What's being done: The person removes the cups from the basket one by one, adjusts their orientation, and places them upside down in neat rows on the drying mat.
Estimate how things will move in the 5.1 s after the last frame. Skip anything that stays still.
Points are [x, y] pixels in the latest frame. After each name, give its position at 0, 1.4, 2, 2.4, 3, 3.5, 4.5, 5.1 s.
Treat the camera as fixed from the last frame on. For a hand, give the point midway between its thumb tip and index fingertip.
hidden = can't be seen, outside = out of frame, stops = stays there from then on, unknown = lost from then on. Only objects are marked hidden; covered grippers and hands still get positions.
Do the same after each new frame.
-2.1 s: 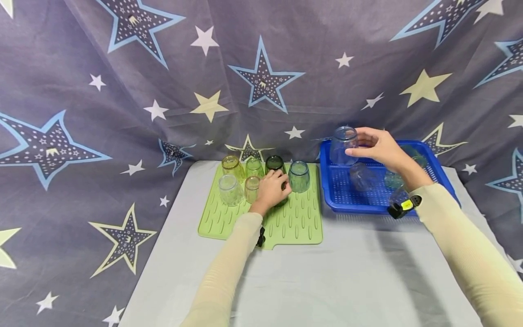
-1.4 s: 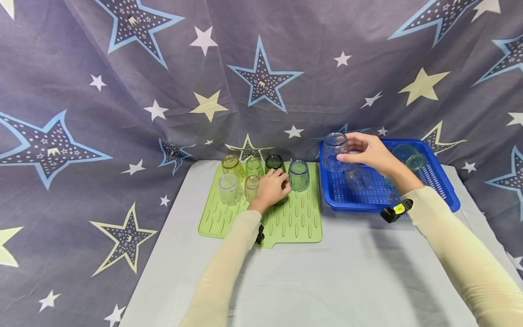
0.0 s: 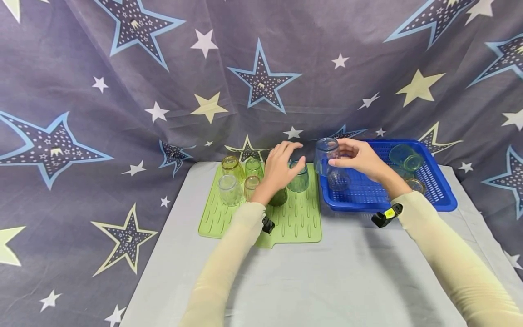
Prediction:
clear blue glass: [327, 156] [324, 166] [319, 164] [306, 169] [300, 181] [298, 188] stops
small amber glass: [338, 180] [338, 180] [338, 180] [338, 180] [338, 180] [338, 180] [338, 162] [343, 159]
left hand: [296, 153] [321, 146] [316, 144] [303, 151] [299, 169] [300, 177] stops
right hand: [324, 154] [314, 161] [313, 157] [323, 145] [328, 152] [331, 163] [330, 174] [330, 175]

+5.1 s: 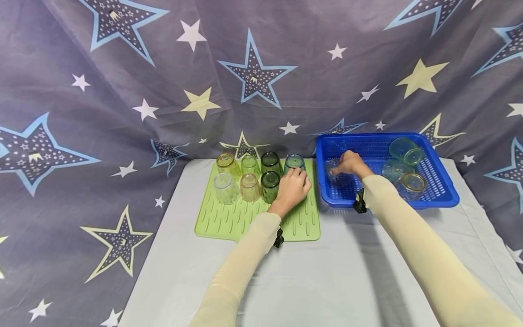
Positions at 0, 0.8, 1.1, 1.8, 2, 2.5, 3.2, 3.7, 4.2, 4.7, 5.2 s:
small amber glass: [336, 171] [336, 170] [335, 171] [335, 171] [335, 171] [337, 173] [344, 166] [345, 152] [341, 144] [336, 148] [334, 150]
right hand: [328, 171] [329, 170] [328, 170] [328, 170] [327, 171] [331, 173] [339, 165] [340, 149] [337, 141] [334, 145] [331, 149]

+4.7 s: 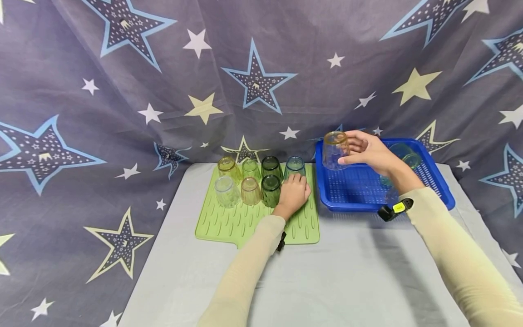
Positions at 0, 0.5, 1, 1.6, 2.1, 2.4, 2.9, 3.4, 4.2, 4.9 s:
small amber glass: [335, 150] [333, 153] [332, 154] [333, 155] [328, 156] [327, 158] [326, 158] [323, 158] [310, 156] [267, 167]
left hand: [298, 183] [298, 183] [300, 182] [303, 171] [315, 140] [327, 136] [327, 140] [320, 142] [308, 140] [270, 154]
right hand: [333, 149] [330, 153] [330, 154] [330, 155] [325, 155] [320, 156] [316, 156] [312, 157] [312, 152] [348, 144]

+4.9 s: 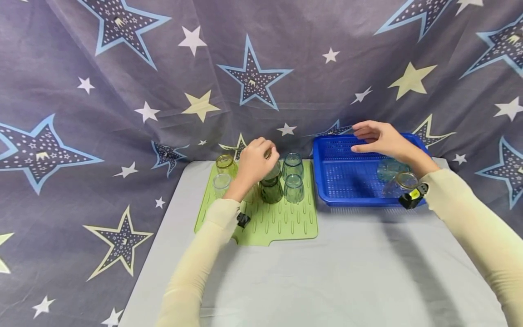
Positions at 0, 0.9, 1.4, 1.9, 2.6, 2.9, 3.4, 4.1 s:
small amber glass: [264, 163] [229, 190] [227, 200] [225, 204] [222, 208] stops
large amber glass: [404, 184] [404, 184] [404, 186] [401, 185] [393, 183] [384, 183] [372, 181] [370, 181]
small teal glass: [389, 170] [389, 170] [389, 170] [389, 170] [385, 170] [379, 167] [365, 164] [364, 164]
left hand: [267, 151] [231, 179] [229, 187] [227, 192] [224, 196] stops
right hand: [345, 139] [384, 166] [393, 174] [398, 181] [390, 186] [382, 184] [368, 177] [368, 179]

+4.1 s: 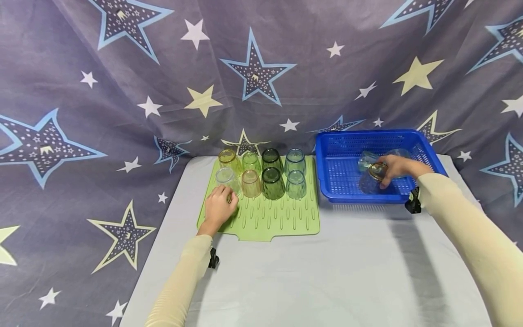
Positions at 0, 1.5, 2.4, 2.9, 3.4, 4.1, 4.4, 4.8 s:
large amber glass: [373, 178] [370, 175] [366, 174] [364, 173] [369, 169] [370, 156] [369, 151] [366, 144]
left hand: [227, 192] [226, 193] [226, 193] [226, 193] [227, 194] [227, 195] [227, 192] [234, 180]
right hand: [372, 176] [367, 173] [357, 168] [355, 168] [360, 164] [362, 152] [361, 146] [358, 140]

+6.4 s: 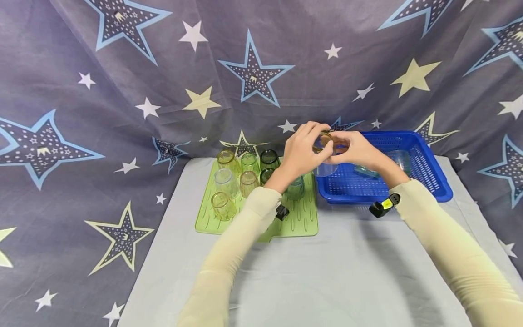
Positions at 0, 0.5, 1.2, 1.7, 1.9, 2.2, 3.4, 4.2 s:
large amber glass: [325, 153] [322, 156] [319, 156] [316, 154] [313, 152] [306, 154] [271, 171] [258, 187]
left hand: [322, 136] [325, 137] [319, 137] [317, 134] [314, 133] [307, 137] [273, 156] [259, 174]
right hand: [317, 148] [313, 154] [311, 153] [310, 149] [312, 145] [322, 138] [358, 149] [357, 161]

